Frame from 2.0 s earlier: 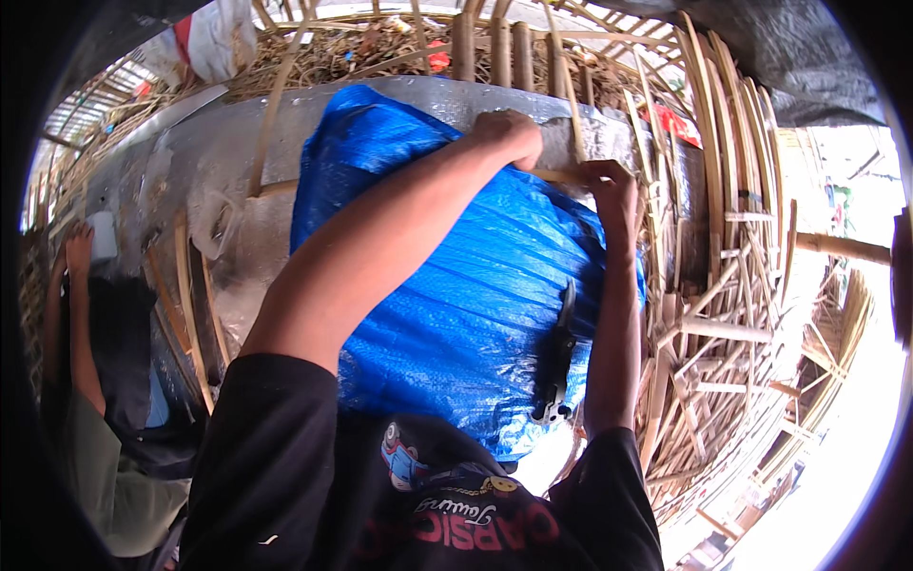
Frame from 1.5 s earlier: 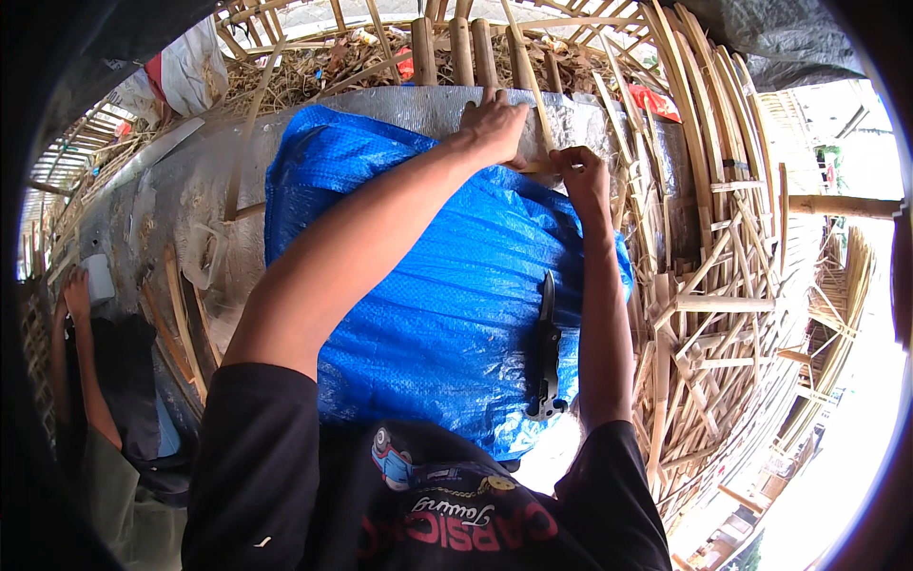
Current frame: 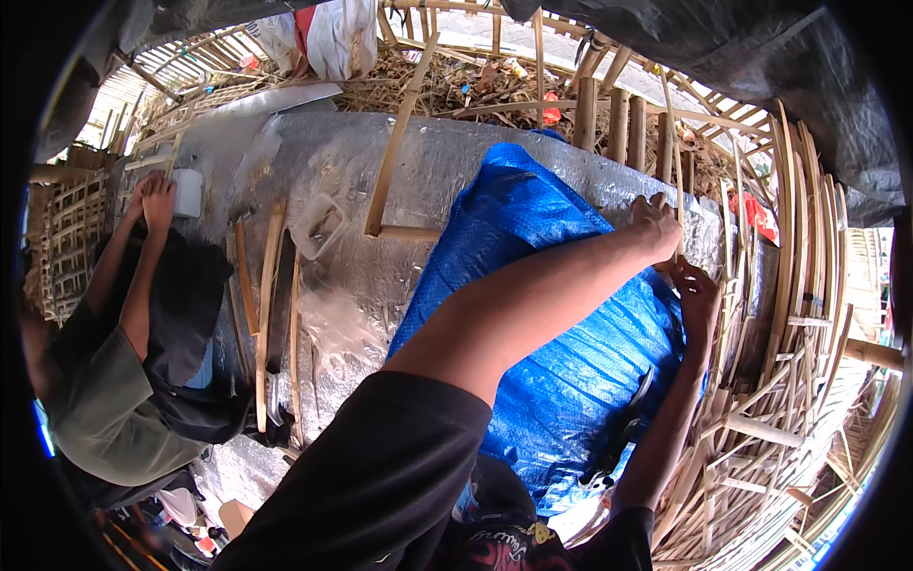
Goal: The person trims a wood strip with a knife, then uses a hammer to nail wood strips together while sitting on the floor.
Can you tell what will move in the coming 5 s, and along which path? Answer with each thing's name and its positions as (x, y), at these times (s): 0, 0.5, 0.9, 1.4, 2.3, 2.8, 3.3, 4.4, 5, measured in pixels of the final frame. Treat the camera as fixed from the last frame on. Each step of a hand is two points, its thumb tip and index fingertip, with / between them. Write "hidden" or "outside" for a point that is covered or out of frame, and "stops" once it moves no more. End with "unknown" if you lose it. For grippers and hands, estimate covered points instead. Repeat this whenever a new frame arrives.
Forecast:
left hand: (658, 241)/(659, 236) (660, 241)/(665, 231) (659, 242)/(661, 247) (670, 245)/(672, 242) (671, 252)/(670, 238) (320, 208)/(317, 201) (332, 207)/(333, 204) (347, 447)/(322, 443) (345, 450)/(311, 435)
right hand: (674, 271)/(682, 258) (675, 266)/(682, 258) (678, 274)/(682, 260) (685, 274)/(688, 262) (679, 259)/(683, 262) (681, 268)/(681, 266) (679, 262)/(683, 267) (690, 254)/(693, 242) (695, 255)/(694, 247)

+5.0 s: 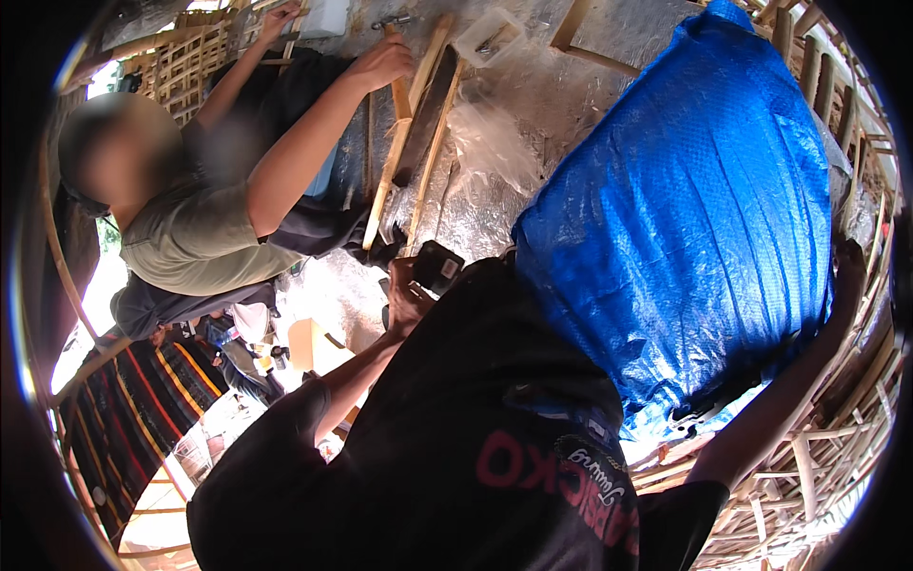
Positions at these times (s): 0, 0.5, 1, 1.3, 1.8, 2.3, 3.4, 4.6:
small black box with white label: (437, 267) (449, 212) (485, 200) (485, 200) (485, 200) (485, 200) (485, 200) hidden
thin bamboo strip: hidden hidden hidden (851, 134) (855, 147) (855, 153) (861, 138) (850, 151)
left hand: (448, 290)/(417, 265) (470, 242)/(425, 205) (469, 159)/(455, 143) (158, 70)/outside outside outside (865, 225)/(844, 225) (825, 227)/(835, 223)

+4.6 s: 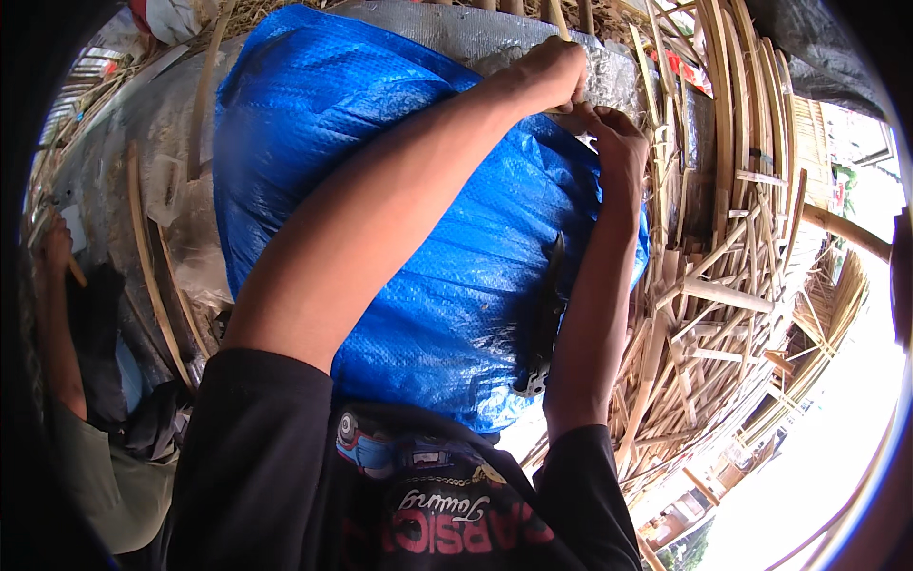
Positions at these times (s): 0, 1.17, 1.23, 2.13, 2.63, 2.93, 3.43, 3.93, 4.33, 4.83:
left hand: (567, 108)/(576, 95) (591, 99)/(585, 84) (591, 100)/(583, 83) (588, 107)/(584, 89) (579, 98)/(579, 80) (569, 92)/(579, 80) (582, 96)/(582, 74) (582, 99)/(583, 79) (573, 93)/(585, 81) (578, 99)/(585, 80)
right hand: (584, 108)/(592, 113) (585, 107)/(600, 133) (586, 108)/(599, 133) (595, 112)/(596, 131) (586, 97)/(593, 94) (592, 99)/(594, 94) (608, 97)/(607, 97) (601, 104)/(603, 99) stops

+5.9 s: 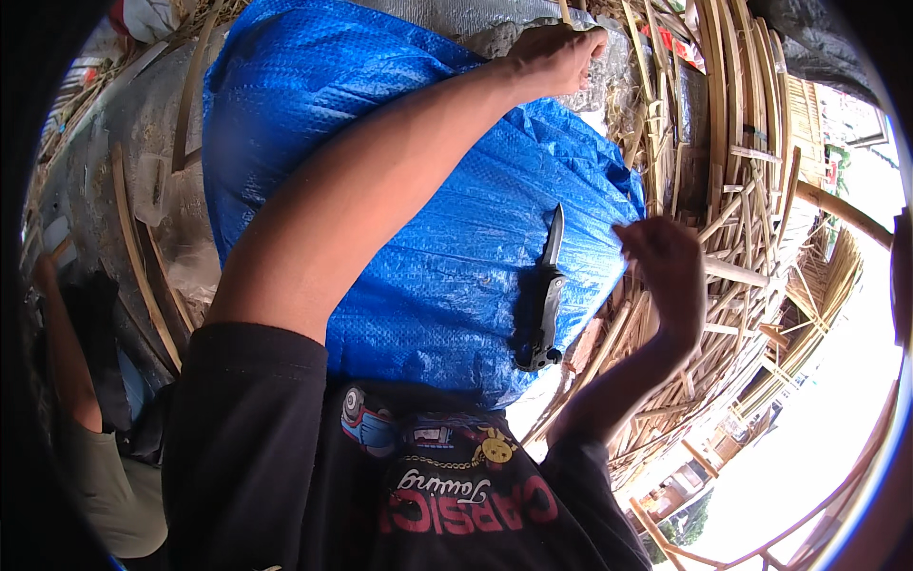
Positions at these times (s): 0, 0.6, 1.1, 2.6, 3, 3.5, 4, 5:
black hammer multi-tool with folding knife: (545, 303) (591, 332) (682, 233) (670, 80) (667, 82) (663, 83) (653, 90) (647, 84)
right hand: (610, 234)/(620, 229) (592, 333)/(588, 313) (685, 257)/(665, 226) (699, 65)/(694, 59) (695, 69)/(689, 63) (697, 74)/(688, 67) (683, 78)/(681, 76) (686, 71)/(683, 87)

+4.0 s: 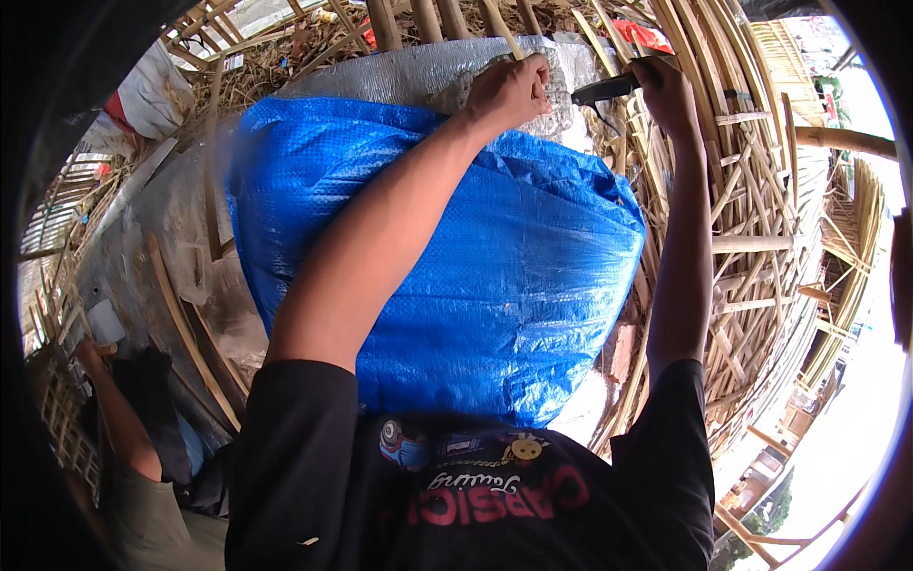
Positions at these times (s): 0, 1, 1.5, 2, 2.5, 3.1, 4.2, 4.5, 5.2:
black hammer multi-tool with folding knife: (613, 87) (607, 83) (593, 90) (578, 124) (622, 100) (590, 131) (597, 133) (676, 104) (632, 146)
thin bamboo strip: (504, 30) (507, 26) (490, 9) outside outside outside outside outside (489, 1)
right hand: (635, 65)/(634, 64) (635, 56)/(640, 73) (601, 86)/(605, 91) (581, 120)/(586, 128) (635, 128)/(630, 130) (598, 136)/(603, 142) (608, 137)/(608, 119) (679, 117)/(672, 118) (649, 149)/(632, 116)

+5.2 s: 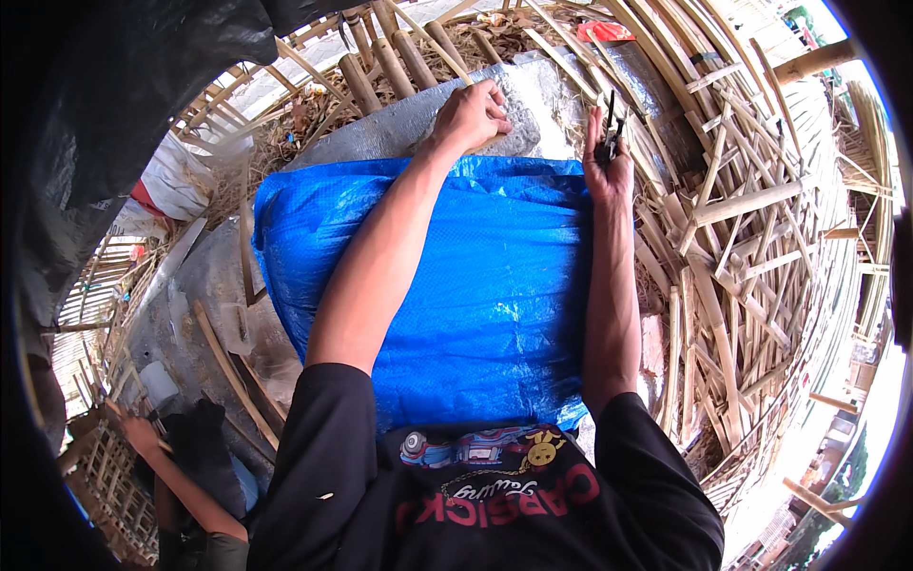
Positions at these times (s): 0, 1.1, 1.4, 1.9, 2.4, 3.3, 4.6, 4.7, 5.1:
black hammer multi-tool with folding knife: (608, 140) (551, 117) (540, 130) (542, 139) (570, 106) (554, 101) (536, 99) stops
thin bamboo strip: (437, 49) (439, 46) (436, 48) (440, 48) (438, 48) (443, 48) (456, 65) stops
left hand: (508, 128)/(497, 106) (505, 127)/(492, 98) (505, 128)/(492, 94) (505, 129)/(496, 99) (506, 132)/(495, 103) (501, 136)/(495, 116) (497, 139)/(501, 113) (490, 137)/(491, 98) (470, 140)/(450, 86)
right hand: (625, 137)/(599, 112) (545, 136)/(560, 115) (542, 151)/(552, 120) (547, 158)/(554, 128) (539, 124)/(552, 139) (522, 128)/(536, 130) (511, 125)/(524, 127) stops

